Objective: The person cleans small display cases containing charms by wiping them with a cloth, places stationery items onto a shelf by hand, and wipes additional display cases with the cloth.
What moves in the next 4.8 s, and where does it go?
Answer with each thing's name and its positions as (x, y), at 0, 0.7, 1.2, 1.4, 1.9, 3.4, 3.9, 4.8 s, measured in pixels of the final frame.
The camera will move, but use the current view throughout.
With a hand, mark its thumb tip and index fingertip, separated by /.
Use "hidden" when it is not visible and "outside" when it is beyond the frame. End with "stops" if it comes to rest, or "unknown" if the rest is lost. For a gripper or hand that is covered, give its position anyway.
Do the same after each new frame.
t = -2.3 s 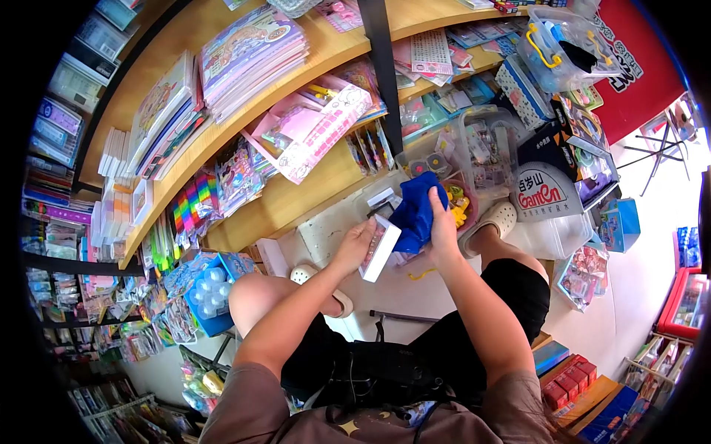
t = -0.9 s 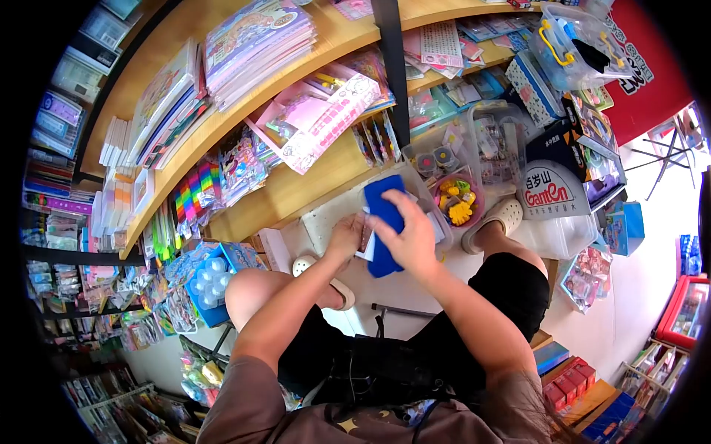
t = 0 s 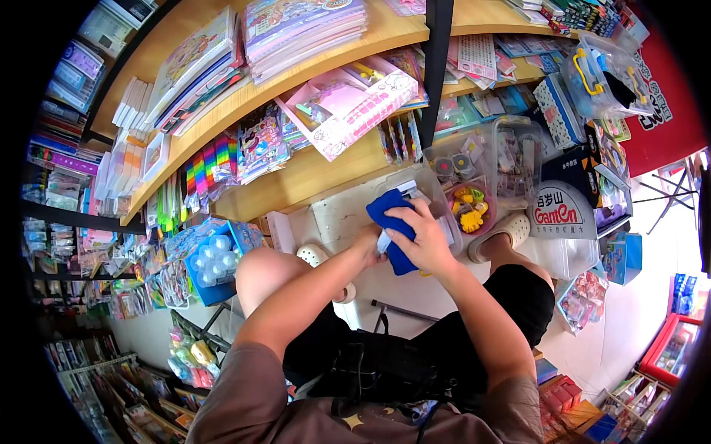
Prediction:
blue cleaning cloth: (393, 225) (429, 216) (388, 222) (383, 238) (433, 227) (415, 232) (435, 233) (421, 247)
white-framed display case with charm bracelet: (384, 239) (401, 230) (380, 241) (384, 213) (394, 238) (386, 241) (391, 244) (399, 266)
left hand: (391, 216)/(398, 221) (393, 218)/(400, 224) (375, 207)/(386, 219) (370, 199)/(385, 210) (391, 205)/(403, 225) (391, 208)/(399, 221) (393, 214)/(394, 232) (407, 242)/(409, 242)
right hand: (390, 234)/(391, 214) (424, 211)/(431, 193) (395, 243)/(387, 221) (391, 256)/(383, 239) (437, 203)/(443, 193) (411, 214)/(422, 202) (442, 199)/(442, 198) (414, 215)/(412, 213)

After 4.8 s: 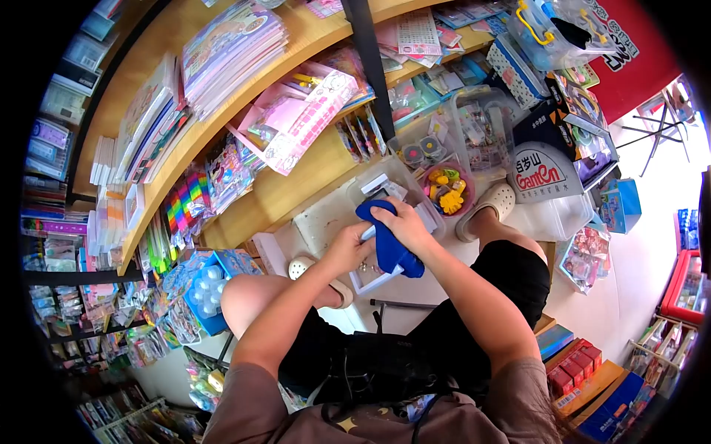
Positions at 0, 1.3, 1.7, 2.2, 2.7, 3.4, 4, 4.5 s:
blue cleaning cloth: (390, 240) (350, 240) (380, 213) (379, 218) (355, 256) (397, 214) (368, 243) (396, 244)
white-framed display case with charm bracelet: (373, 263) (349, 215) (354, 207) (353, 227) (345, 214) (354, 227) (349, 222) (345, 208)
left hand: (377, 238)/(379, 237) (339, 210)/(359, 217) (347, 203)/(351, 203) (339, 205)/(356, 215) (324, 207)/(341, 207) (341, 208)/(359, 213) (331, 206)/(344, 212) (325, 185)/(339, 197)
right hand: (375, 209)/(375, 208) (356, 259)/(345, 235) (375, 216)/(382, 190) (375, 218)/(376, 195) (353, 262)/(346, 242) (398, 184)/(402, 173) (362, 249)/(350, 229) (381, 231)/(384, 210)

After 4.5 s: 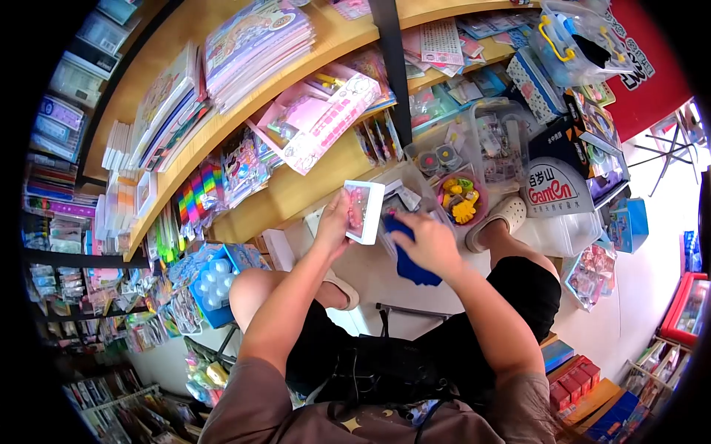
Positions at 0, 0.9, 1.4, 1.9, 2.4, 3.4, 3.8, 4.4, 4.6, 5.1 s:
blue cleaning cloth: (410, 251) (372, 229) (437, 207) (394, 231) (411, 256) (388, 256) (375, 269) (354, 224) (354, 229) (363, 217)
white-framed display case with charm bracelet: (361, 212) (384, 228) (397, 236) (374, 232) (388, 266) (389, 244) (390, 240) (401, 198) (412, 191) (405, 186)
left hand: (343, 188)/(357, 200) (377, 218)/(389, 217) (380, 213)/(392, 213) (363, 214)/(374, 215) (391, 248)/(392, 231) (371, 219)/(376, 213) (370, 215)/(383, 220) (335, 192)/(345, 199) (343, 201)/(357, 205) (369, 222)/(353, 206)
right hand: (397, 237)/(401, 216) (378, 250)/(362, 238) (446, 179)/(445, 172) (384, 238)/(405, 191) (397, 235)/(400, 213) (405, 213)/(392, 210) (423, 198)/(387, 209) (432, 188)/(411, 183) (446, 184)/(424, 176) (427, 185)/(415, 175)

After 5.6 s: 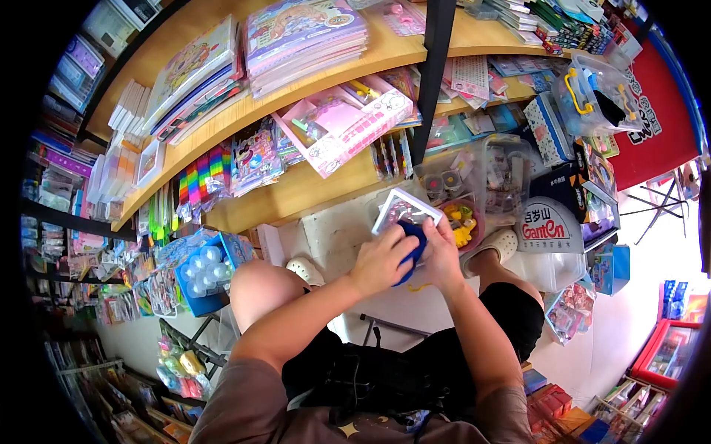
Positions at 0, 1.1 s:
blue cleaning cloth: (409, 246) (385, 240)
white-framed display case with charm bracelet: (407, 219) (415, 233)
left hand: (411, 259)/(416, 243) (391, 257)/(393, 244)

